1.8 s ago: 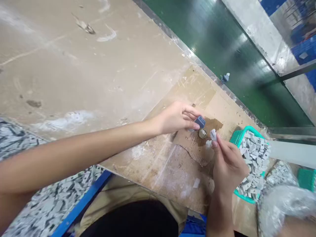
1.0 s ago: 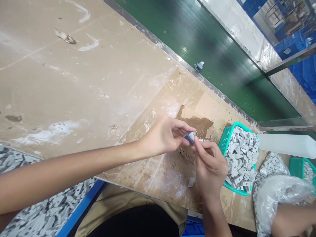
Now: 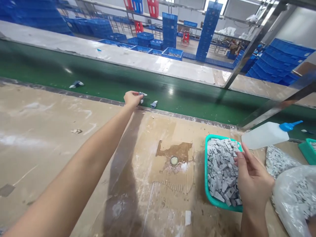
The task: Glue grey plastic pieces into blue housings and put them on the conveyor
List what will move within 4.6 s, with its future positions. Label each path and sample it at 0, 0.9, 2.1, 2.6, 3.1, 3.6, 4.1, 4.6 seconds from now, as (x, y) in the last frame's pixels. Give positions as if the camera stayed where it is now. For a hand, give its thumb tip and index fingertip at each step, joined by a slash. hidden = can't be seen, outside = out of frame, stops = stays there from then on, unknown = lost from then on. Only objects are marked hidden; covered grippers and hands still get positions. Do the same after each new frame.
blue housing: (146, 126) (123, 93) stops
blue housing: (154, 104) (147, 99) (157, 151) (159, 144) (164, 146) (173, 161) (176, 166) (166, 157)
small grey plastic piece: hidden hidden (188, 155) (186, 157) (185, 157) (190, 160) (182, 162) (171, 150)
right hand: (240, 154)/(244, 144) (214, 142)/(212, 144) (176, 164)/(178, 156) (176, 166)/(175, 158) (174, 166)/(173, 160) (177, 169)/(171, 163) (176, 174)/(163, 167) (195, 162)/(197, 146)

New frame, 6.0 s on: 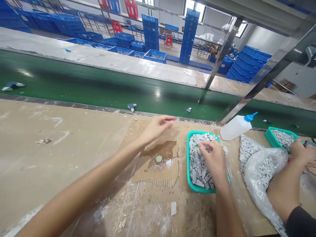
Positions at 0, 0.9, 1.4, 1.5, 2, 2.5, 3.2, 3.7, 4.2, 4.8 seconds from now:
blue housing: (189, 110) (168, 112) (157, 113) (151, 127) (134, 140) (137, 143) (145, 152) (150, 163) (149, 162) (142, 154)
small grey plastic piece: hidden (196, 141) (184, 146) (171, 154) (150, 161) (148, 162) (152, 158) (148, 161) (143, 160) (143, 148)
left hand: (175, 122)/(176, 119) (174, 114)/(182, 111) (163, 112)/(162, 115) (154, 124)/(156, 125) (137, 139)/(138, 138) (139, 143)/(141, 143) (150, 157)/(151, 152) (156, 170)/(157, 162) (158, 167)/(159, 162) (145, 154)/(146, 146)
right hand: (200, 143)/(199, 144) (193, 142)/(193, 143) (185, 151)/(184, 147) (176, 158)/(173, 154) (160, 164)/(158, 159) (162, 164)/(155, 159) (164, 161)/(160, 153) (165, 165)/(155, 159) (162, 167)/(149, 159) (190, 147)/(194, 135)

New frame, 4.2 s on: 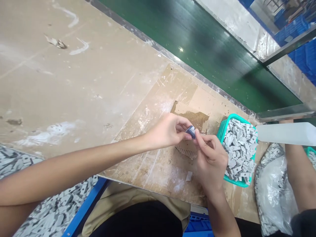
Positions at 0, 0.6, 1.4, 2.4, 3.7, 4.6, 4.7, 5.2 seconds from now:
blue housing: (191, 132) (204, 128) (206, 50) outside stops
small grey plastic piece: hidden (211, 119) (211, 50) outside stops
small grey plastic piece: hidden hidden hidden hidden (195, 127) (189, 128) stops
left hand: (193, 139)/(196, 135) (182, 117)/(186, 109) (202, 54)/(195, 49) (166, 75)/(167, 70) (161, 75)/(168, 73) (160, 77)/(168, 75) stops
right hand: (201, 142)/(194, 129) (248, 138)/(256, 125) (232, 132)/(236, 128) (226, 126)/(229, 124) (197, 131)/(195, 127) (191, 134)/(191, 128) stops

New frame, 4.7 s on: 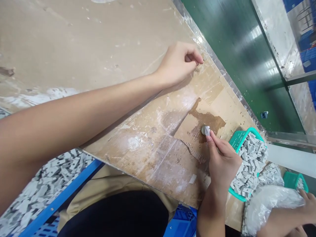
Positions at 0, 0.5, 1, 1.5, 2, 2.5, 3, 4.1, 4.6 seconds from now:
blue housing: (264, 115) (264, 115) (264, 115) (268, 96) (275, 62) (223, 137) (223, 144) (242, 144) (209, 106)
small grey plastic piece: (207, 130) (206, 131) (207, 131) (205, 130) (207, 130) (229, 139) (222, 142) (212, 132) (192, 94)
left hand: (191, 67)/(203, 66) (191, 67)/(203, 67) (205, 69)/(213, 70) (249, 94)/(255, 103) (267, 66)/(258, 69) (217, 146)/(220, 136) (217, 153)/(220, 143) (217, 139)/(235, 131) (199, 106)/(206, 96)
right hand: (208, 137)/(209, 132) (208, 138)/(209, 132) (212, 139)/(210, 131) (214, 139)/(211, 130) (217, 139)/(211, 132) (237, 153)/(235, 143) (230, 153)/(238, 147) (225, 159)/(251, 153) (275, 164)/(301, 155)

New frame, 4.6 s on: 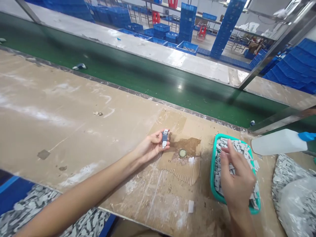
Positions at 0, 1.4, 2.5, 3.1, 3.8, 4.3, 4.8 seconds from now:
blue housing: (165, 138) (127, 90) stops
blue housing: (252, 123) (252, 123) (252, 123) (252, 123) (252, 123) (211, 120) (165, 117)
small grey plastic piece: (166, 132) (156, 88) stops
small grey plastic piece: hidden (223, 148) (165, 153) (157, 153) (164, 150) (178, 145) (181, 152)
left hand: (165, 139)/(167, 131) (159, 111)/(161, 109) (156, 112)/(159, 110) (156, 113)/(158, 111) (160, 112)/(164, 109) unknown
right hand: (225, 155)/(229, 141) (219, 144)/(219, 153) (185, 156)/(189, 149) (184, 158)/(182, 152) (186, 158)/(184, 151) stops

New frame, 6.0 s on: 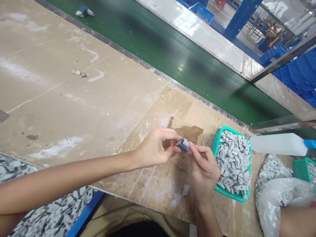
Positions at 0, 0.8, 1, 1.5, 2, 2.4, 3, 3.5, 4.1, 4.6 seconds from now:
blue housing: (182, 145) (183, 136) (176, 131) (181, 92) (183, 70) (176, 63) stops
blue housing: hidden (258, 120) (258, 120) (258, 120) (258, 120) (258, 120) (258, 120) (258, 120) (210, 92) (178, 118)
small grey plastic piece: (186, 143) (188, 133) (178, 124) (181, 96) (183, 73) (178, 65) stops
small grey plastic piece: hidden hidden hidden hidden hidden (238, 148) (206, 147) (188, 140) stops
left hand: (180, 147)/(185, 148) (180, 140)/(188, 130) (170, 135)/(178, 124) (175, 94)/(174, 86) (182, 72)/(179, 67) (218, 125)/(217, 121) (211, 152)/(205, 147) (208, 98)/(215, 93) (208, 97)/(209, 92) (181, 124)/(183, 117)
right hand: (193, 153)/(189, 144) (202, 150)/(206, 135) (222, 155)/(229, 139) (244, 151)/(240, 144) (229, 151)/(223, 145) (237, 150)/(234, 146) (202, 151)/(203, 145) (192, 147)/(188, 139) stops

